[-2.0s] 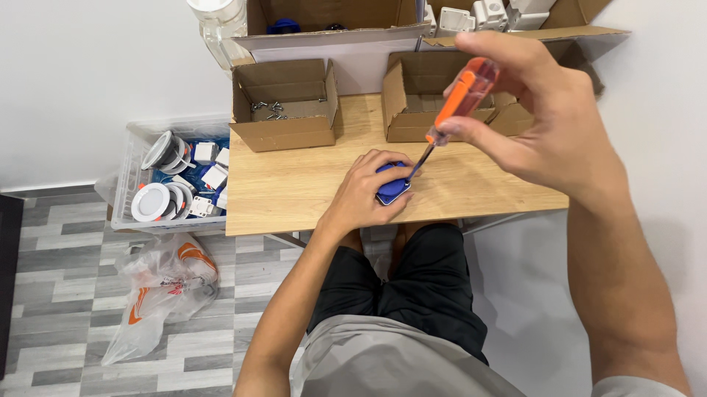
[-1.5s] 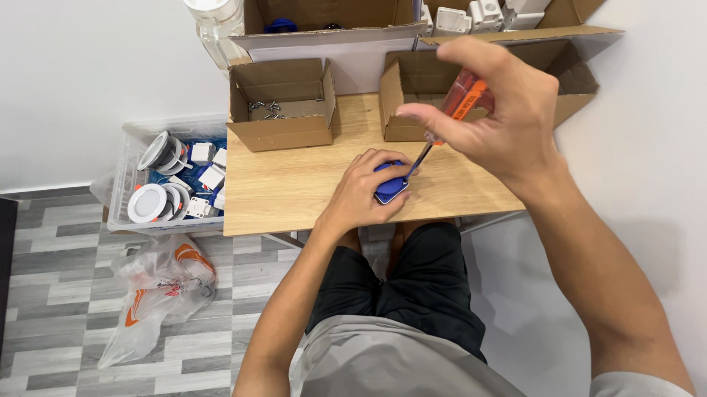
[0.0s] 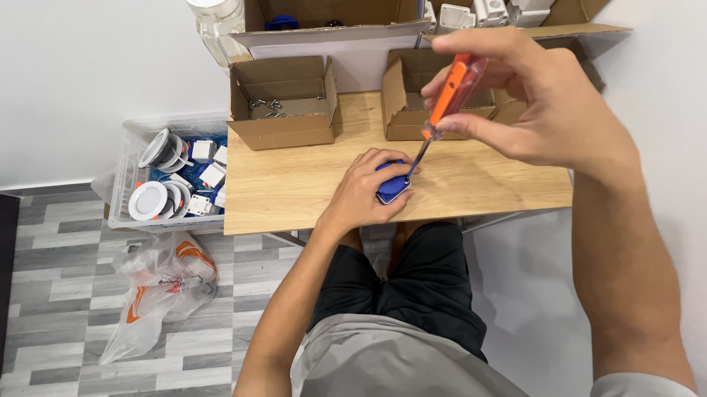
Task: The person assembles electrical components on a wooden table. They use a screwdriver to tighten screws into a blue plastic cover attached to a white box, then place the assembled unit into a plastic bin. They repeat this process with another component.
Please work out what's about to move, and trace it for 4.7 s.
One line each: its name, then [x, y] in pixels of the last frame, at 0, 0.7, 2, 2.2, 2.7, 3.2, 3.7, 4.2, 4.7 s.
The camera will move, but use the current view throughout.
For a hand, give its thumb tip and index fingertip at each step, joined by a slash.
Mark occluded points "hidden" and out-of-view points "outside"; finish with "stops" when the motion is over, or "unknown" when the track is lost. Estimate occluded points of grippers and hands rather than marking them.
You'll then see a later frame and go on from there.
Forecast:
right hand: [439, 131]/[441, 52] [410, 112]/[446, 56] [428, 121]/[423, 53] [438, 132]/[434, 52] [402, 118]/[452, 64] [442, 139]/[431, 76] [407, 112]/[455, 62] [448, 133]/[430, 64] [429, 136]/[437, 79]

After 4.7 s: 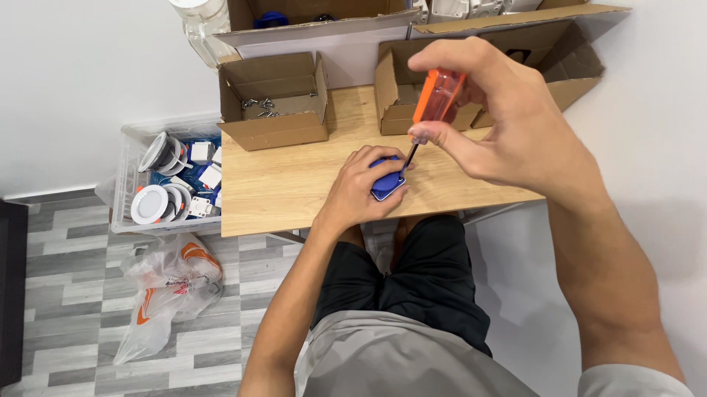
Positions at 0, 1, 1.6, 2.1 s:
orange-handled screwdriver: [433, 108] [433, 103] [565, 27] outside
left hand: [409, 192]/[409, 174] [410, 192]/[407, 170] [414, 193]/[412, 170] [425, 190]/[421, 157]
right hand: [416, 132]/[419, 73] [401, 122]/[435, 78] [506, 57]/[557, 24] outside

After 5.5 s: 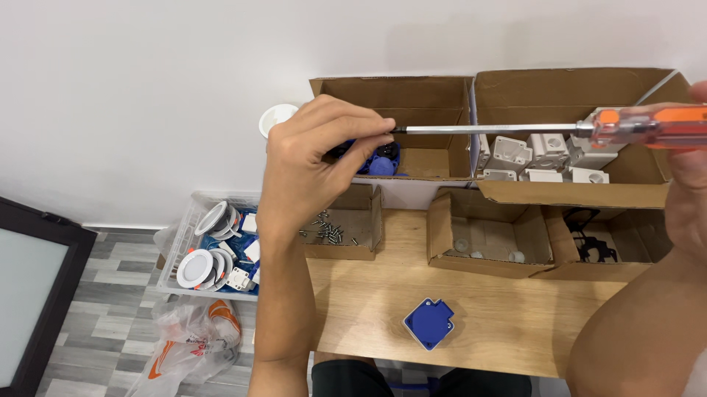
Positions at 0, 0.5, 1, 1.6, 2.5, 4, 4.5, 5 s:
orange-handled screwdriver: [591, 128] [594, 134] [641, 219] [626, 239] [549, 257] [528, 255] [528, 249] [528, 255]
white socket box with blue cover: [429, 323] [429, 323] [429, 323] [434, 314] [438, 307] stops
small metal screw: [392, 130] [402, 158] [459, 260] [483, 284] [479, 284] [472, 278] stops
left hand: [389, 137]/[392, 132] [406, 165]/[411, 157] [467, 288]/[491, 237] [420, 349]/[454, 324] [439, 344]/[467, 313] stops
right hand: [683, 145]/[694, 98] [706, 130]/[678, 101] [655, 198]/[657, 224] [649, 216]/[598, 218] [532, 297]/[519, 254] [527, 274]/[493, 229] [488, 268]/[501, 234] [543, 271]/[495, 226]

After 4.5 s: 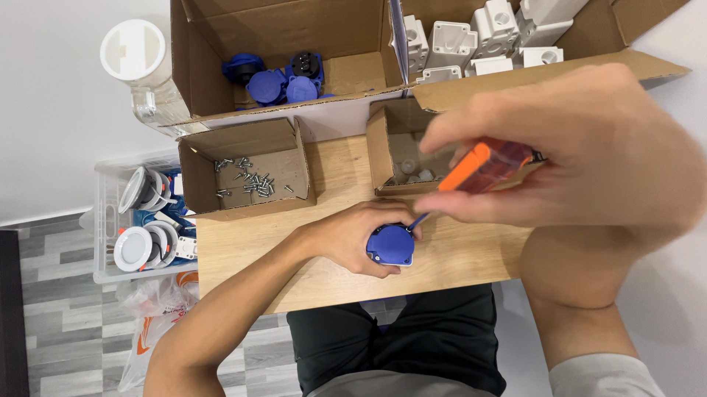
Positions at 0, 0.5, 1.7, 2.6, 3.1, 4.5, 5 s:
orange-handled screwdriver: [475, 174] [474, 188] [465, 181] [474, 189] [487, 196] [470, 188] [467, 199]
right hand: [429, 207]/[440, 161] [495, 202]/[427, 156] [512, 170]/[463, 195] [520, 212]/[476, 168] [465, 228]/[547, 197] [451, 242]/[429, 165] [477, 222]/[432, 199]

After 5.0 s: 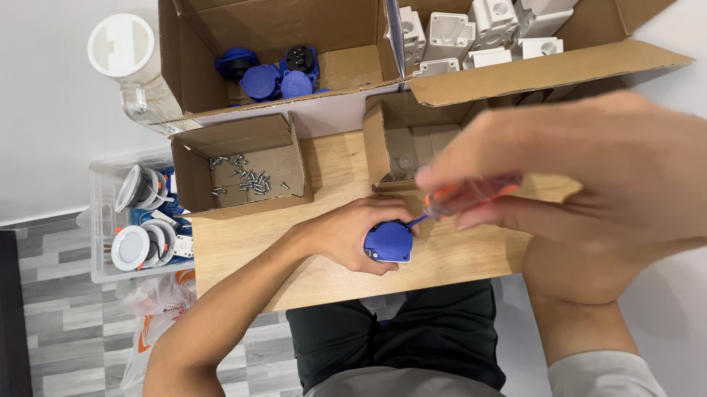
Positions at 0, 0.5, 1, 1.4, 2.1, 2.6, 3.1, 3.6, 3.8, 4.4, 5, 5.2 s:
orange-handled screwdriver: [464, 196] [467, 180] [455, 196] [474, 213] [487, 174] [459, 97] [320, 107] [284, 129] [275, 136] [297, 114] [375, 52] [375, 56]
white socket box with blue cover: [389, 241] [388, 243] [389, 241] [388, 241] [407, 239] [410, 234] [414, 244] [417, 251] [418, 251] [405, 243] stops
small metal screw: hidden hidden hidden hidden hidden hidden hidden hidden hidden [206, 151] [176, 131] [174, 130]
left hand: [395, 276]/[417, 242] [393, 275]/[412, 245] [395, 275]/[416, 243] [395, 275]/[418, 241] [414, 270]/[425, 232] [414, 267]/[428, 228] [421, 262]/[424, 222] [418, 255]/[426, 223] [421, 255]/[428, 222] [427, 275]/[420, 235] [59, 77]/[60, 44] [135, 141]/[163, 89]
right hand: [474, 220]/[428, 197] [402, 232]/[442, 167] [497, 196]/[425, 197] [481, 251]/[438, 207] [477, 201]/[475, 149] [498, 113]/[505, 42] [342, 127]/[346, 116] [342, 124]/[295, 144] [316, 135]/[283, 149] [322, 122]/[316, 115] [419, 60]/[483, 6] [420, 69]/[476, 24]

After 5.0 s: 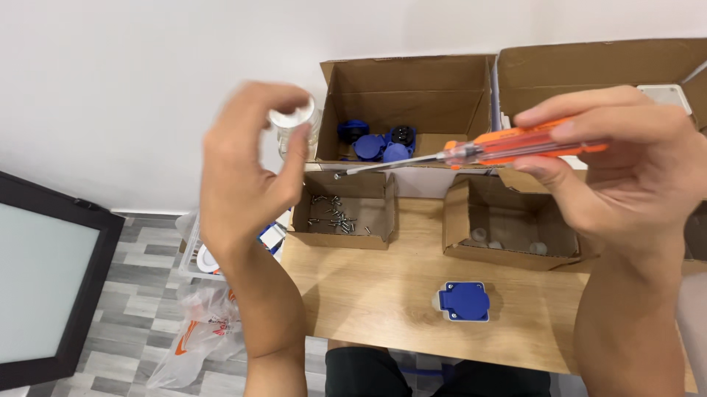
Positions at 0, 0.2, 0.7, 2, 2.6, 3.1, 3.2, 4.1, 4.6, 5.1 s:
orange-handled screwdriver: [486, 150] [484, 152] [537, 124] [582, 112] [578, 118] [576, 129] [575, 137] [659, 326] [676, 295] [605, 240]
small metal screw: [339, 174] [336, 173] [339, 152] [352, 127] [355, 130] [355, 130] [355, 132] [469, 300] [512, 298] [523, 268]
left hand: [300, 134]/[310, 119] [305, 174]/[334, 147] [342, 173]/[344, 155] [341, 132]/[345, 139] [343, 138]/[350, 137] [345, 138]/[352, 135] [347, 140]/[354, 135] [449, 296]/[453, 292] [445, 316]/[481, 310] [497, 338]/[476, 278]
right hand: [517, 161]/[571, 137] [516, 166]/[564, 146] [593, 129]/[656, 108] [686, 127]/outside [673, 134]/outside [649, 150]/outside [648, 163]/outside outside [678, 305]/[650, 267] [600, 263]/[601, 216]

